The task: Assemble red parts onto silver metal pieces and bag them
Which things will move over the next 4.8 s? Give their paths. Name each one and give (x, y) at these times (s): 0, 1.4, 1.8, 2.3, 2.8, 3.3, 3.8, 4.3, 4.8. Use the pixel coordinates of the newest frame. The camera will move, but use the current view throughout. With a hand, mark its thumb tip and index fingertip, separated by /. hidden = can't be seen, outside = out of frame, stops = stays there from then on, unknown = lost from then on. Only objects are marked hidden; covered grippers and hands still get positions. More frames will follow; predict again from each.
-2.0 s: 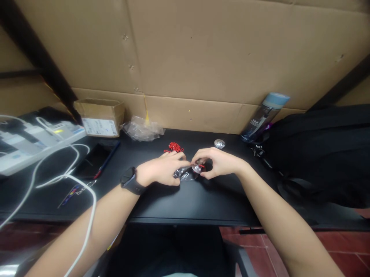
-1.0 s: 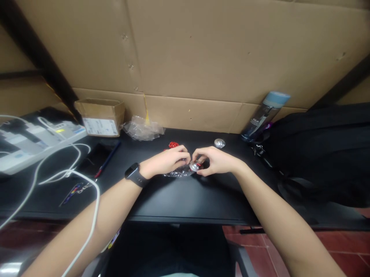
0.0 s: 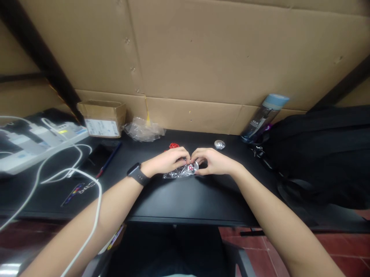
pair of silver discs with red parts: (193, 167) (190, 152) (193, 151) (192, 159) (191, 163) (193, 163) (195, 166) stops
small clear plastic bag: (180, 172) (182, 163) (187, 163) (192, 156) (193, 157) (193, 159) (194, 166) stops
left hand: (188, 162)/(189, 164) (188, 152)/(185, 150) (190, 150)/(189, 146) (191, 152)/(188, 137) (191, 154)/(192, 152) (189, 158)/(191, 152) (187, 160)/(194, 163) (190, 175)/(198, 172) (190, 179)/(195, 180)
right hand: (196, 174)/(190, 165) (193, 158)/(191, 153) (197, 149)/(195, 149) (202, 145)/(197, 142) (201, 147)/(198, 139) (197, 159)/(196, 153) (201, 160)/(199, 161) (199, 166)/(198, 163) (200, 174)/(195, 157)

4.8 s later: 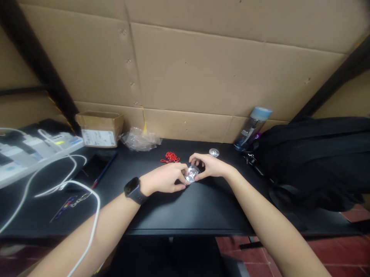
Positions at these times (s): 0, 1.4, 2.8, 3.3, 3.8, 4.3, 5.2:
pair of silver discs with red parts: (191, 174) (174, 140) stops
small clear plastic bag: (191, 174) (174, 140) stops
silver metal disc: hidden hidden (209, 149) (194, 164) (197, 167) (191, 160) (187, 156)
small red part: hidden hidden hidden hidden (179, 164) (182, 165) (185, 158)
left hand: (185, 188)/(191, 189) (164, 152)/(168, 152) (170, 159)/(175, 159) (176, 165)/(179, 162) (180, 167)/(179, 168) (181, 163)/(179, 166) (184, 157)/(183, 159)
right hand: (196, 182)/(190, 166) (188, 144)/(186, 141) (208, 153)/(206, 145) (196, 169)/(190, 164) (202, 173)/(193, 166) (195, 167)/(189, 154) (188, 164)/(185, 151)

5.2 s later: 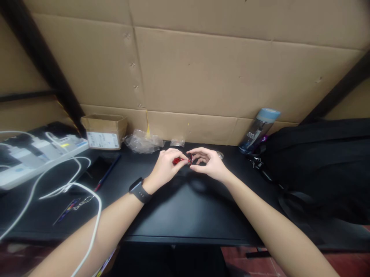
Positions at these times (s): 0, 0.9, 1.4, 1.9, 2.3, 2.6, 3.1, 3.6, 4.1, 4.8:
silver metal disc: (190, 159) (190, 160) (189, 160) (186, 160) (188, 156) (186, 154) (190, 161) (192, 163) (202, 159) (202, 159)
small red part: (188, 162) (189, 162) (188, 162) (187, 160) (188, 158) (188, 156) (192, 161) (196, 161) (203, 156) (203, 156)
left hand: (187, 160)/(187, 162) (188, 162)/(189, 161) (187, 160)/(188, 162) (185, 162)/(187, 164) (189, 159)/(186, 148) (189, 163)/(187, 149) (192, 170)/(193, 156) (189, 169)/(191, 157) (186, 168)/(192, 161) (179, 160)/(183, 156)
right hand: (191, 168)/(189, 154) (190, 169)/(188, 154) (189, 169)/(188, 154) (189, 169)/(185, 154) (190, 166)/(188, 151) (194, 163)/(190, 153) (193, 163)/(190, 163) (199, 160)/(199, 161) (211, 152)/(209, 153) (219, 159)/(216, 151)

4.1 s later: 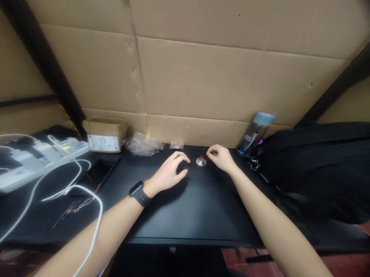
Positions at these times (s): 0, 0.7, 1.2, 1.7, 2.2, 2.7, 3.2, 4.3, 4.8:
silver metal disc: hidden (216, 158) (216, 158) (215, 148) (208, 145) (197, 153) (188, 160) (186, 161) (185, 161)
small red part: hidden hidden hidden hidden hidden (187, 175) (186, 161) stops
left hand: (185, 171)/(191, 163) (179, 163)/(183, 159) (174, 159)/(178, 156) (173, 165)/(176, 163) (170, 171)/(169, 173) (181, 172)/(184, 174) (184, 161)/(185, 160) (185, 163)/(185, 164) (183, 162)/(184, 163)
right hand: (210, 154)/(208, 155) (217, 162)/(214, 153) (217, 161)/(214, 155) (215, 152)/(214, 146) (212, 146)/(211, 142) (203, 151)/(196, 146) (193, 161)/(189, 152) (190, 169)/(188, 154) (186, 170)/(186, 155)

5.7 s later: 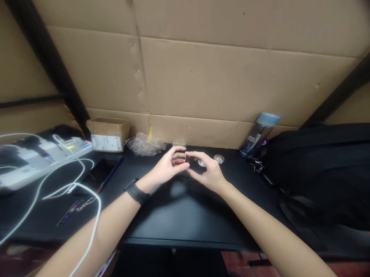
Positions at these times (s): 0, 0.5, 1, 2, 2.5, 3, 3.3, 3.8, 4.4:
silver metal disc: (186, 158) (190, 162) (188, 162) (211, 168) stops
small red part: (204, 159) (204, 159) (204, 159) (204, 159) (203, 158) hidden hidden hidden (194, 162)
small red part: (187, 158) (191, 162) (194, 161) (213, 165) hidden hidden hidden hidden hidden
small clear plastic bag: hidden hidden hidden hidden hidden (158, 145) (158, 144) (179, 157) (183, 189)
left hand: (189, 165)/(187, 150) (191, 172)/(191, 156) (191, 171)/(191, 157) (164, 156)/(166, 154) (163, 152)/(164, 148) (159, 151)/(159, 141) (159, 151)/(158, 139) (176, 154)/(175, 148) (185, 164)/(194, 162)
right hand: (191, 167)/(188, 155) (191, 163)/(190, 163) (198, 161)/(198, 162) (214, 166)/(213, 166) (208, 164)/(199, 162) (206, 164)/(197, 165) (206, 164)/(196, 164) (208, 161)/(199, 161) (210, 168)/(205, 163)

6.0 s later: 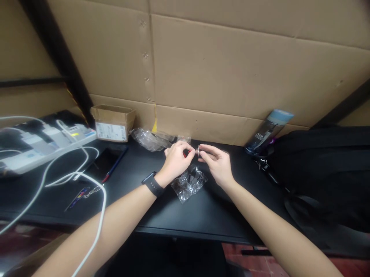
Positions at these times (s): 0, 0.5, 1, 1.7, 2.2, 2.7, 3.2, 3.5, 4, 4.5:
silver metal disc: (197, 152) (196, 153) (201, 154) (200, 157) (199, 174) (198, 170) (197, 169) (197, 173) stops
silver metal disc: (199, 152) (198, 153) (204, 155) (204, 158) (202, 174) (201, 170) (198, 169) (198, 173) (198, 176) (196, 175)
small red part: (203, 152) (202, 154) (203, 156) (204, 159) (202, 174) (201, 170) (200, 169) (201, 173) (198, 178) (198, 175)
left hand: (194, 151)/(194, 154) (194, 152)/(194, 154) (192, 153)/(194, 147) (192, 157)/(193, 151) (185, 178)/(191, 174) (187, 177)/(189, 177) (190, 177)/(191, 177) (191, 175)/(191, 175) (190, 178)/(190, 168) (190, 178)/(190, 171)
right hand: (201, 153)/(200, 147) (197, 161)/(199, 147) (202, 162)/(204, 152) (204, 164)/(201, 155) (206, 183)/(196, 172) (203, 178)/(197, 168) (201, 176)/(195, 164) (203, 181)/(194, 168) (199, 186)/(190, 167) (200, 179)/(196, 170)

